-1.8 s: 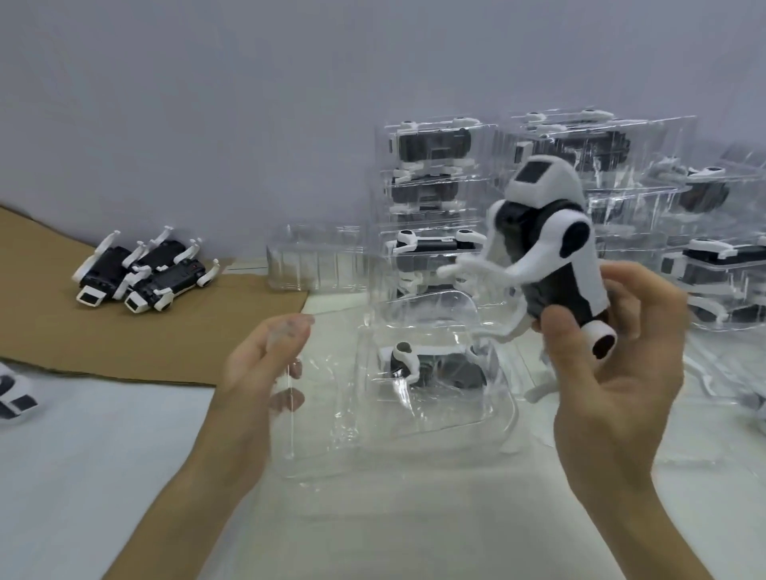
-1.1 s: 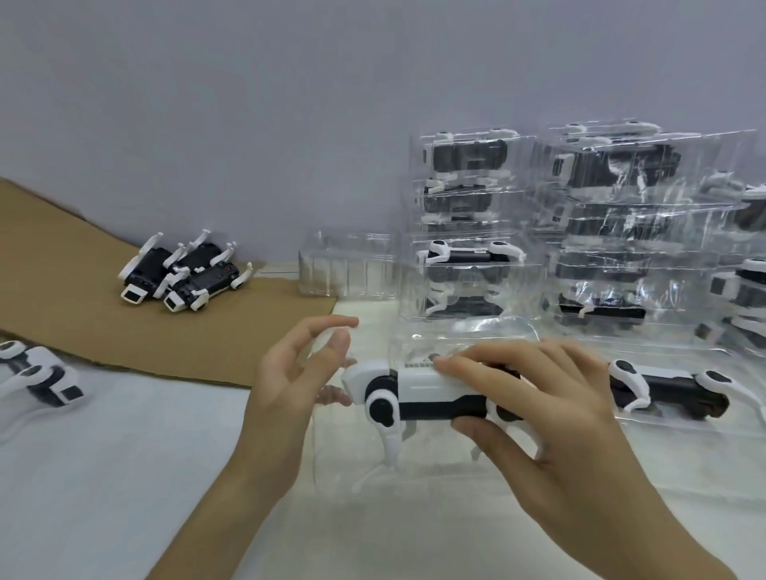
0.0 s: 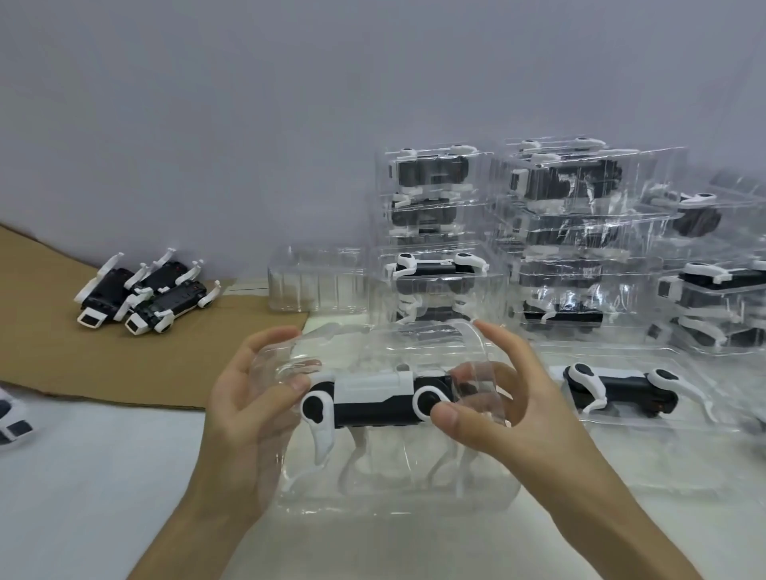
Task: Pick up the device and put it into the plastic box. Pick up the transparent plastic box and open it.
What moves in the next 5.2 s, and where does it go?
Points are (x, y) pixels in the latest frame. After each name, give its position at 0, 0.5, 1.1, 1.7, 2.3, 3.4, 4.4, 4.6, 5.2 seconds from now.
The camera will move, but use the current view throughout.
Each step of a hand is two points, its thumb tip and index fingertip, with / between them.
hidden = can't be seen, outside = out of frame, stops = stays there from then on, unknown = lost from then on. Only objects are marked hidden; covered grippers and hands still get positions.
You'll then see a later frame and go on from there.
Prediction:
black and white robot dog: (373, 399) (381, 399) (399, 372) (409, 360) (418, 349) (429, 227) stops
clear plastic box: (383, 416) (389, 410) (404, 399) (408, 383) (415, 363) (433, 235) stops
left hand: (310, 391)/(312, 338) (323, 386)/(316, 337) (365, 437)/(326, 320) (323, 384)/(312, 321) (388, 459)/(309, 300) (411, 240)/(358, 204) (397, 272)/(354, 236) (340, 342)/(349, 332) (321, 357)/(336, 356)
right hand: (439, 436)/(469, 310) (434, 451)/(474, 303) (448, 413)/(500, 301) (474, 388)/(515, 302) (498, 366)/(519, 312) (465, 261)/(463, 215) (450, 258)/(446, 222) (454, 242)/(442, 232) (284, 292)/(300, 266)

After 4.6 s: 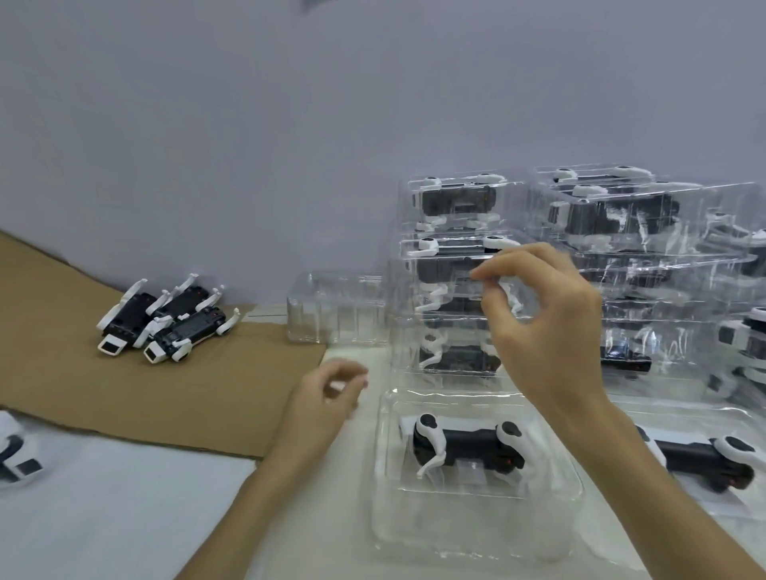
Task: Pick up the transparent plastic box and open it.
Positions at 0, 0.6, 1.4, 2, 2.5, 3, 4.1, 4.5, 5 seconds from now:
stack of clear plastic boxes: (337, 309) (331, 306) (232, 319) (281, 361) (272, 365) (236, 366) (280, 336) (259, 338) (259, 338)
clear plastic box: hidden hidden hidden hidden hidden (325, 318) (313, 301) (200, 321) (284, 357)
left hand: (359, 383)/(369, 373) (338, 397)/(354, 398) (250, 330)/(252, 330) (278, 366)/(304, 355) (272, 364)/(294, 360) (214, 373)/(233, 356) (326, 375)/(317, 342) unknown
right hand: (487, 286)/(473, 276) (302, 325)/(319, 297) (269, 305)/(269, 305) (304, 339)/(309, 330) (313, 342)/(317, 331) (339, 321)/(331, 315) (343, 301)/(332, 285) (284, 386)/(257, 357) (312, 397)/(261, 392)

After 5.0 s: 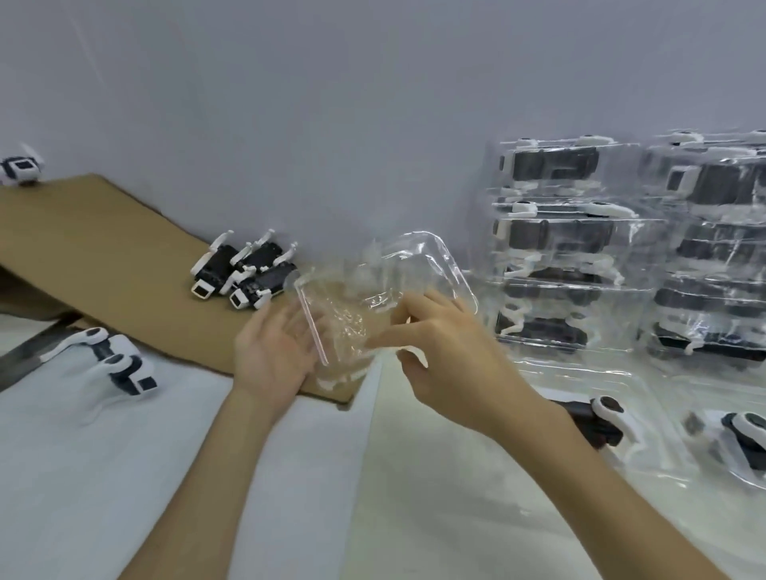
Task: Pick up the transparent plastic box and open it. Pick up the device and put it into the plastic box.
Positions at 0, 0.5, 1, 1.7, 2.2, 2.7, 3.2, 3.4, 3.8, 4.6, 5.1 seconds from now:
clear plastic box: (381, 309) (356, 378) (359, 374) (374, 371) (374, 371) (360, 383) (348, 341) (482, 383) (496, 413) (490, 409) (477, 396)
black and white robot dog: (266, 285) (267, 285) (292, 291) (370, 281) (398, 286) (430, 241) (560, 264) (582, 125) (488, 308) (473, 346) (469, 349)
left hand: (277, 301)/(306, 300) (274, 314)/(269, 290) (278, 293)/(281, 284) (299, 247)/(289, 242) (297, 321)/(294, 297) (309, 363)/(313, 351) (289, 336)/(306, 314) (409, 340)/(413, 312) (409, 331)/(419, 328) (397, 334)/(408, 327) (404, 353)/(396, 314)
right hand: (405, 350)/(358, 340) (378, 404)/(344, 401) (371, 400)/(349, 401) (422, 314)/(422, 222) (419, 309)/(423, 243) (445, 277)/(446, 234) (574, 296)/(553, 291) (615, 186)/(578, 176) (511, 325)/(510, 302) (487, 354)/(489, 334) (487, 308)/(475, 325)

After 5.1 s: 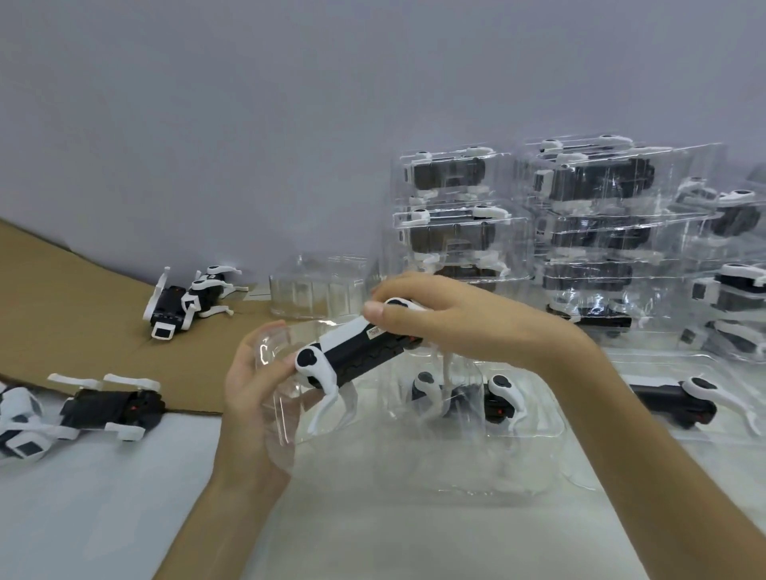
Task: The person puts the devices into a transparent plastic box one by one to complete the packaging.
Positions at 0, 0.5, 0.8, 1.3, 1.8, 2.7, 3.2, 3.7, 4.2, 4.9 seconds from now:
clear plastic box: (365, 389) (353, 372) (354, 364) (351, 355) (352, 341) (348, 331) (353, 332) (364, 329) (379, 343) (462, 341)
black and white robot dog: (357, 348) (347, 340) (344, 337) (340, 331) (343, 322) (343, 315) (350, 318) (363, 314) (373, 332) (459, 336)
left hand: (302, 360)/(298, 325) (283, 355)/(276, 313) (282, 365)/(278, 315) (274, 361)/(273, 314) (291, 332)/(303, 325) (305, 344)/(295, 316) (308, 352)/(285, 299) (338, 365)/(288, 298) (345, 364)/(324, 309) (411, 415)/(371, 316)
right hand: (361, 310)/(370, 325) (409, 302)/(401, 282) (411, 304)/(409, 268) (405, 297)/(400, 262) (390, 307)/(402, 238) (390, 289)/(394, 223) (395, 313)/(396, 227) (416, 311)/(418, 213) (402, 311)/(406, 266) (504, 296)/(509, 297)

